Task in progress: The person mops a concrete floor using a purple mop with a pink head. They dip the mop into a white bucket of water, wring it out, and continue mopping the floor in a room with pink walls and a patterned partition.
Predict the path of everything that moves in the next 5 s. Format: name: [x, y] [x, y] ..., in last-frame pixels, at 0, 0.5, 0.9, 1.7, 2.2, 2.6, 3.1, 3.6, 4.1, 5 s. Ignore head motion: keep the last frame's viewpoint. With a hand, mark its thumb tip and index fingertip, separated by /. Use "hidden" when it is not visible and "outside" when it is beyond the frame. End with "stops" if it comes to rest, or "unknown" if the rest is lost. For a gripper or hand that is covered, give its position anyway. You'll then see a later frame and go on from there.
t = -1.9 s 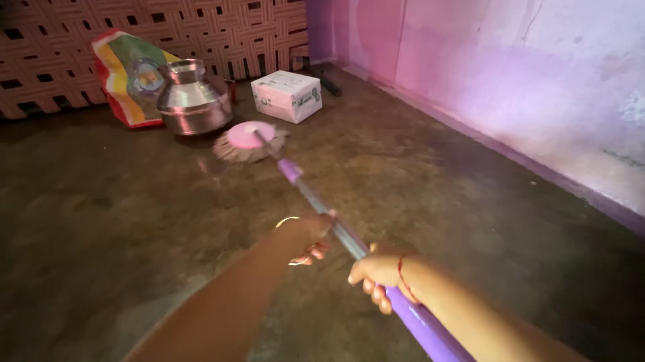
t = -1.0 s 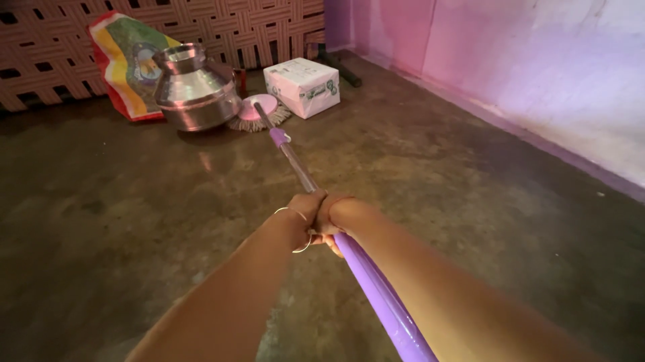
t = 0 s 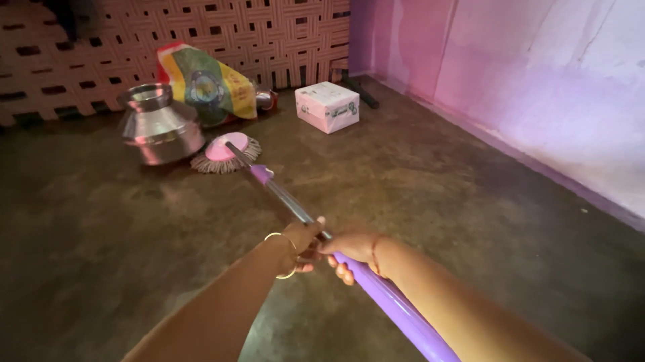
purple mop with pink head: [266, 179] [305, 147] [281, 158] [224, 186] [207, 186] [173, 241] [53, 298] [66, 267] [42, 250] [96, 189]
steel water pot: [161, 127] [148, 131] stops
left hand: [322, 221]/[324, 242] [317, 201]/[317, 221] [279, 211]/[284, 226] [238, 228]/[240, 248] [211, 227]/[218, 256] [149, 316]/[164, 335] [65, 358]/outside [116, 324]/[131, 350] [105, 287]/[117, 301] [81, 240]/[114, 254]
right hand: [316, 250]/[324, 258] [317, 204]/[322, 207] [286, 228]/[293, 228] [226, 252]/[228, 271] [194, 269]/[203, 277] outside outside outside outside [81, 242]/[98, 248]

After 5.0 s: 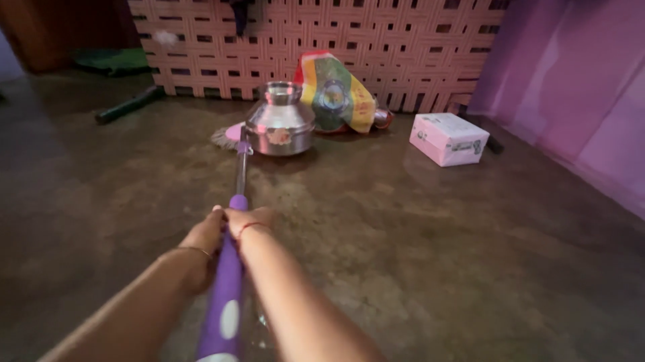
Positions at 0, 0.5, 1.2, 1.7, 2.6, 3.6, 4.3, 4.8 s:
purple mop with pink head: [242, 166] [291, 179] [373, 214] [295, 197] [252, 182] [251, 167] [283, 185] [192, 195]
steel water pot: [280, 123] [364, 143] [445, 164] [423, 160] stops
left hand: [222, 209]/[241, 229] [223, 257]/[228, 285] [310, 294]/[314, 311] [296, 264]/[300, 281] [259, 213]/[274, 237] [247, 220]/[259, 243] [253, 219]/[260, 254] [235, 270]/[236, 297]
right hand: [218, 209]/[226, 218] [213, 243]/[232, 255] [330, 286]/[303, 290] [283, 256]/[303, 248] [257, 218]/[253, 221] [253, 240]/[257, 246] [199, 302]/[208, 309] [169, 346]/[168, 358]

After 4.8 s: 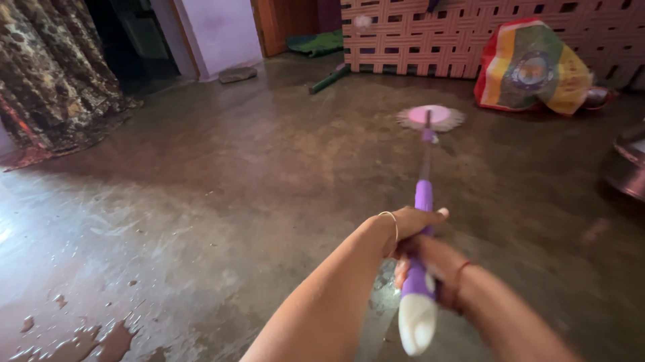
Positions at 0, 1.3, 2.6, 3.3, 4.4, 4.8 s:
purple mop with pink head: [427, 149] [411, 115] [389, 110] [355, 111] [591, 177] [618, 194]
left hand: [447, 211]/[435, 234] [368, 122]/[380, 147] [345, 146]/[370, 166] [395, 152]/[409, 170] outside outside
right hand: [399, 245]/[398, 252] [387, 178]/[389, 174] [382, 166]/[385, 167] [404, 176]/[401, 170] outside outside

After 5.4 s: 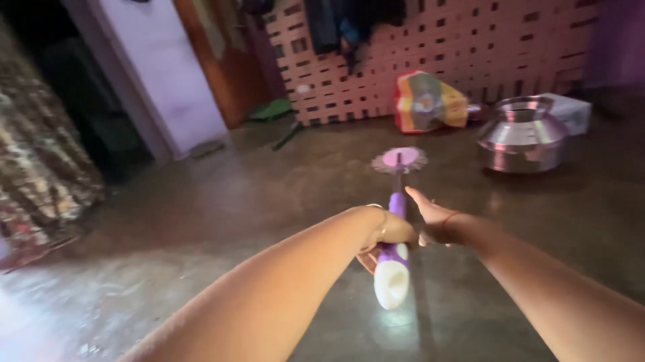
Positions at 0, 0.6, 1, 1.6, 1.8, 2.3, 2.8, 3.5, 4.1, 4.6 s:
purple mop with pink head: [398, 184] [349, 203] [290, 229] [243, 258] [235, 265] [221, 277] [227, 313] [195, 310] outside outside
left hand: [415, 248]/[403, 250] [333, 249]/[327, 292] [246, 258]/[263, 295] [248, 264]/[262, 294] [254, 264]/[262, 295] [240, 314]/[237, 329] outside outside outside outside
right hand: [416, 230]/[408, 194] [341, 251]/[334, 245] [256, 302]/[256, 291] [171, 350]/[159, 336] outside/[154, 343] [171, 355]/[161, 354] outside/[186, 343] outside/[149, 359] outside outside

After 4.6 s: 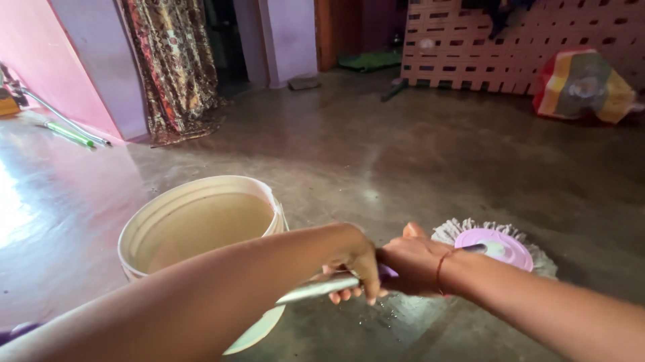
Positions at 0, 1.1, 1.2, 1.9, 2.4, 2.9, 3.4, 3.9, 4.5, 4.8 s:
purple mop with pink head: [474, 249] [452, 280] [455, 282] [448, 311] [466, 307] [437, 273] [375, 208] [268, 192] [212, 220] [195, 224]
left hand: [375, 300]/[376, 293] [399, 332]/[384, 324] [402, 324]/[390, 314] [398, 322]/[386, 314] [408, 311]/[378, 299] [421, 260]/[375, 289] [337, 212]/[300, 231] [208, 202]/[176, 235] [159, 225]/[148, 238] [135, 233]/[108, 255]
right hand: [385, 287]/[383, 279] [416, 301]/[405, 295] [403, 303]/[391, 297] [398, 308]/[395, 301] [453, 311]/[446, 289] [406, 264]/[405, 248] [364, 223]/[382, 174] [245, 205]/[272, 160] [198, 229]/[222, 191] [182, 237]/[206, 202]

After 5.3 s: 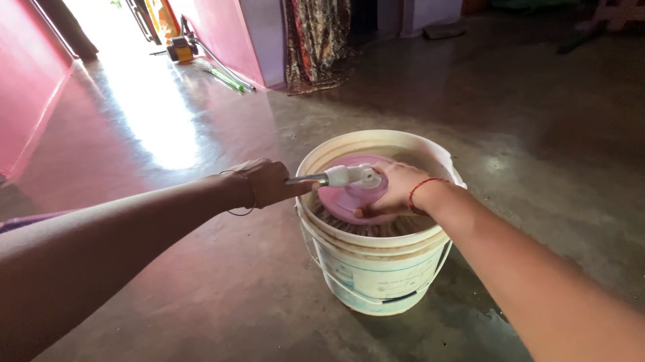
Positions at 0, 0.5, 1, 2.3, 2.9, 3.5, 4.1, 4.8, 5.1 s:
purple mop with pink head: [355, 184] [375, 196] [376, 190] [380, 190] [391, 190] [376, 175] [380, 181] [377, 150] [388, 159]
left hand: [313, 188]/[278, 192] [365, 209]/[365, 188] [374, 185]/[353, 185] [390, 187]/[361, 195] [379, 188]/[349, 191] [352, 175]/[316, 182] [353, 181]/[319, 189] [357, 150]/[324, 167] [358, 159]/[328, 173]
right hand: [360, 218]/[372, 170] [396, 229]/[415, 197] [366, 216]/[394, 161] [363, 215]/[387, 164] [403, 158]/[406, 161] [423, 131]/[409, 156] [436, 129]/[413, 157] [422, 163]/[411, 173] [451, 93]/[391, 134]

